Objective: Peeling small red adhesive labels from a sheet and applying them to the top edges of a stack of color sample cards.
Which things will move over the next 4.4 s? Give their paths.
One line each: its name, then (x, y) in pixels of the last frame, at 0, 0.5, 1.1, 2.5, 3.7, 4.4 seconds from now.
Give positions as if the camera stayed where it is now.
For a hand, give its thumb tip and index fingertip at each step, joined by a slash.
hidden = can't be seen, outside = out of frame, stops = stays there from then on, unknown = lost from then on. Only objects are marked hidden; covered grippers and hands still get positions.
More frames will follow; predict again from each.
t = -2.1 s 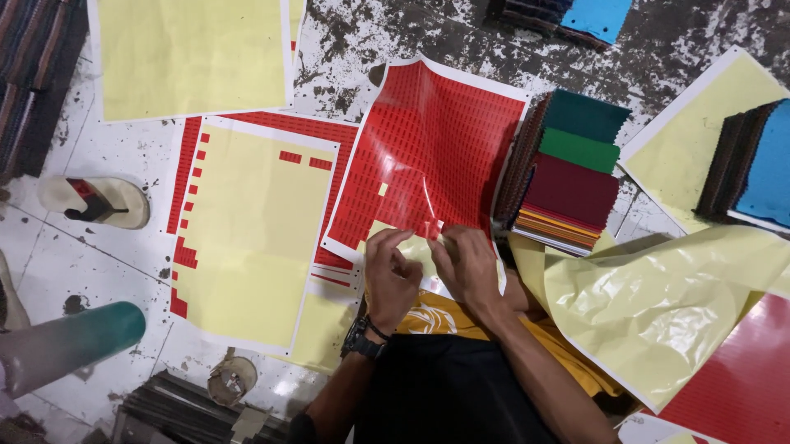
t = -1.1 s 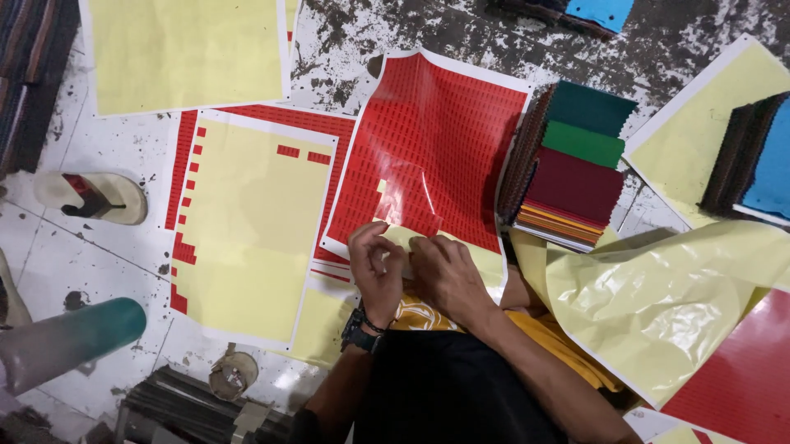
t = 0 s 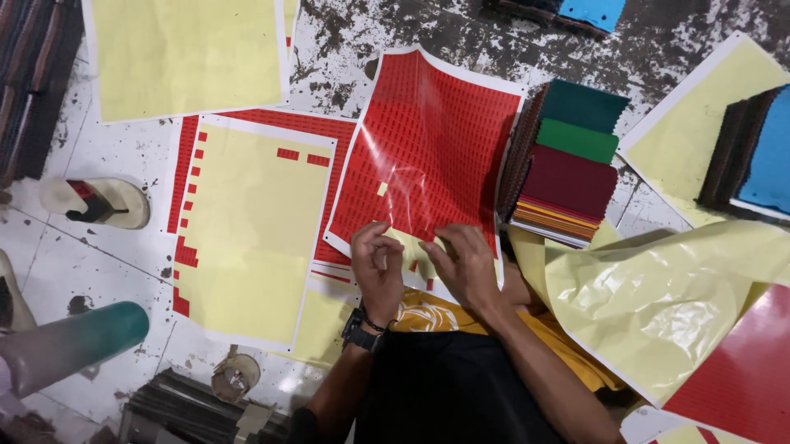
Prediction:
left hand: (394, 243)/(385, 224) (417, 256)/(399, 227) (406, 245)/(387, 224) (407, 243)/(395, 230) (403, 241)/(393, 234) (366, 251)/(365, 219)
right hand: (423, 245)/(434, 233) (434, 260)/(437, 247) (424, 237)/(431, 231) (421, 236)/(425, 225) (418, 232)/(425, 224) (387, 297)/(393, 284)

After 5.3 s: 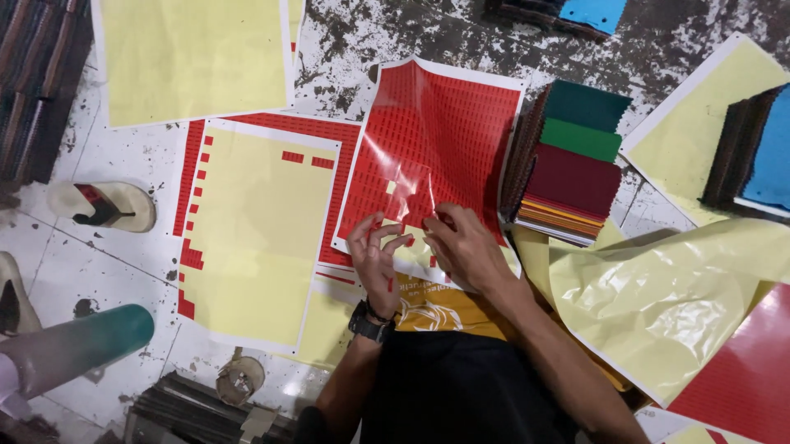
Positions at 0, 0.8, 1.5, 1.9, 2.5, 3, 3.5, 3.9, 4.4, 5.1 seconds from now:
left hand: (372, 246)/(370, 217) (382, 243)/(383, 219) (387, 244)/(390, 219) (388, 247)/(390, 221) (361, 244)/(368, 213) (491, 201)/(515, 206) (575, 179)/(585, 202) (582, 153)/(578, 107) (533, 113)/(542, 104) (543, 107)/(559, 100)
right hand: (429, 239)/(426, 223) (425, 228)/(427, 217) (431, 229)/(430, 220) (426, 234)/(425, 227) (428, 258)/(432, 259) (531, 235)/(539, 220) (591, 216)/(587, 209) (592, 134)/(589, 131) (575, 109)/(570, 106) (587, 108)/(594, 80)

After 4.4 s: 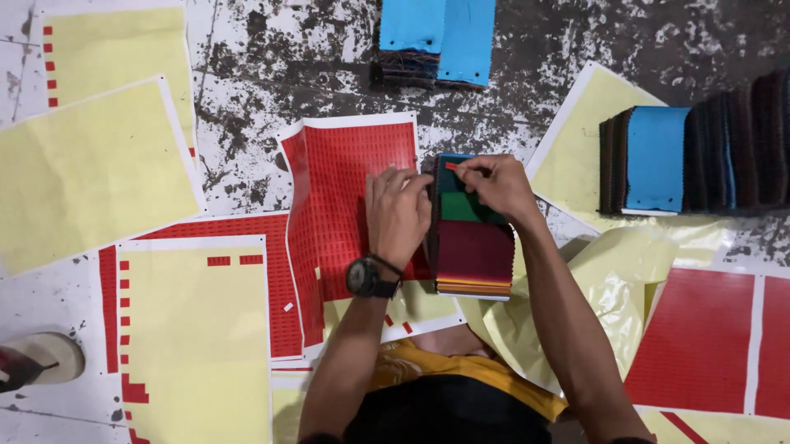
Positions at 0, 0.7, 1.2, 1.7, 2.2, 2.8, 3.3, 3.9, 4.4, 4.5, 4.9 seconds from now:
small red label: (452, 166) hidden hidden (457, 201) hidden hidden hidden hidden hidden hidden hidden
small red label: hidden hidden hidden hidden hidden (454, 193) (456, 194) (450, 168) stops
left hand: (424, 193)/(431, 181) (434, 180)/(446, 170) (411, 185)/(418, 157) (414, 179)/(417, 150) (418, 184)/(422, 157) (435, 186)/(442, 159) (417, 171)/(434, 160) (424, 174)/(427, 163) (428, 179)/(444, 170) (433, 178)/(449, 172) (411, 174)/(422, 151)
right hand: (462, 176)/(458, 173) (474, 171)/(472, 146) (469, 163)/(479, 172) (475, 224)/(480, 215) (475, 187)/(462, 176) (466, 195)/(461, 194) (467, 194)/(466, 195) (453, 174)/(455, 170) (456, 179)/(453, 168) (459, 177)/(461, 159) (469, 162)/(474, 171)

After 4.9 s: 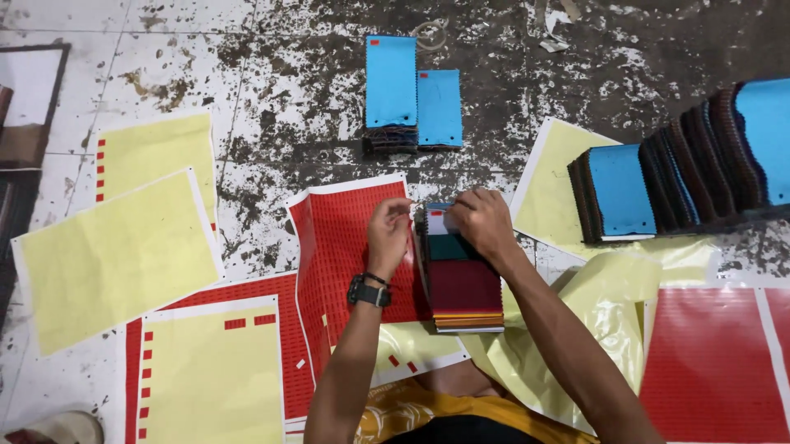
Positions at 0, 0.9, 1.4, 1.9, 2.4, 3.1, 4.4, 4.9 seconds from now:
small red label: hidden (436, 235) (437, 217) hidden hidden hidden hidden hidden
left hand: (402, 222)/(409, 202) (424, 218)/(433, 204) (410, 226)/(422, 216) (421, 228)/(433, 219) (405, 218)/(408, 210) (424, 206)/(426, 202) (408, 215)/(414, 203) (435, 203)/(444, 197)
right hand: (452, 208)/(457, 215) (446, 239)/(441, 235) (450, 221)/(444, 222) (442, 226)/(443, 212) (455, 218)/(457, 221) (437, 236)/(434, 236) (456, 247)/(458, 239) (436, 246)/(434, 241)

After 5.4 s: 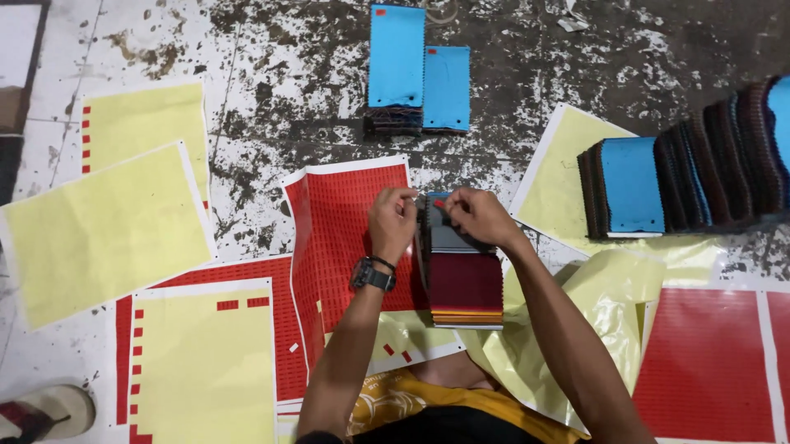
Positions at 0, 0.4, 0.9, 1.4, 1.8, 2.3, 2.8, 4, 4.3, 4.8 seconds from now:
red label sheet: (362, 269) (362, 269) (362, 269) (362, 269) (362, 269) (362, 269) (362, 269) (362, 289) (359, 293) (354, 298)
left hand: (410, 203)/(417, 195) (421, 215)/(434, 208) (412, 216)/(422, 202) (435, 224)/(440, 217) (439, 233)/(444, 223) (427, 223)/(436, 216) (299, 299)/(305, 309) (350, 364)/(332, 336) (350, 367)/(329, 339) (302, 396)/(259, 385)
right hand: (449, 210)/(447, 211) (442, 206)/(444, 206) (457, 201)/(460, 199) (464, 248)/(468, 241) (468, 248)/(468, 233) (469, 236)/(467, 225) (421, 330)/(415, 317) (364, 358)/(365, 333) (364, 365)/(361, 336) (366, 373)/(376, 319)

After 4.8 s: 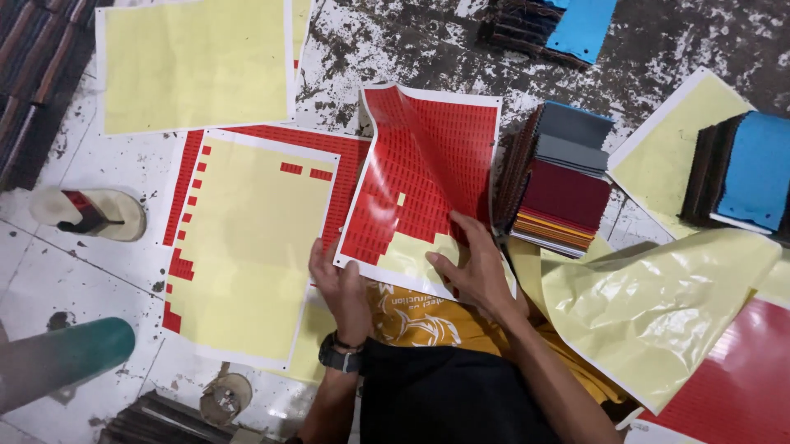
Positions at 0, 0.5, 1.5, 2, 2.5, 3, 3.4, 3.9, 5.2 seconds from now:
left hand: (358, 261)/(316, 242) (397, 238)/(390, 230) (395, 262)/(396, 256) (397, 267)/(392, 256) (408, 272)/(399, 256) (398, 280)/(389, 266) (398, 276)/(381, 259) (386, 246)/(379, 235) (391, 237)/(369, 208)
right hand: (428, 259)/(451, 214) (432, 250)/(434, 227) (409, 246)/(418, 237) (413, 239)/(419, 236) (413, 235)/(436, 212) (413, 232)/(434, 212) (404, 236)/(424, 219) (435, 261)/(431, 229) (430, 227)/(434, 197)

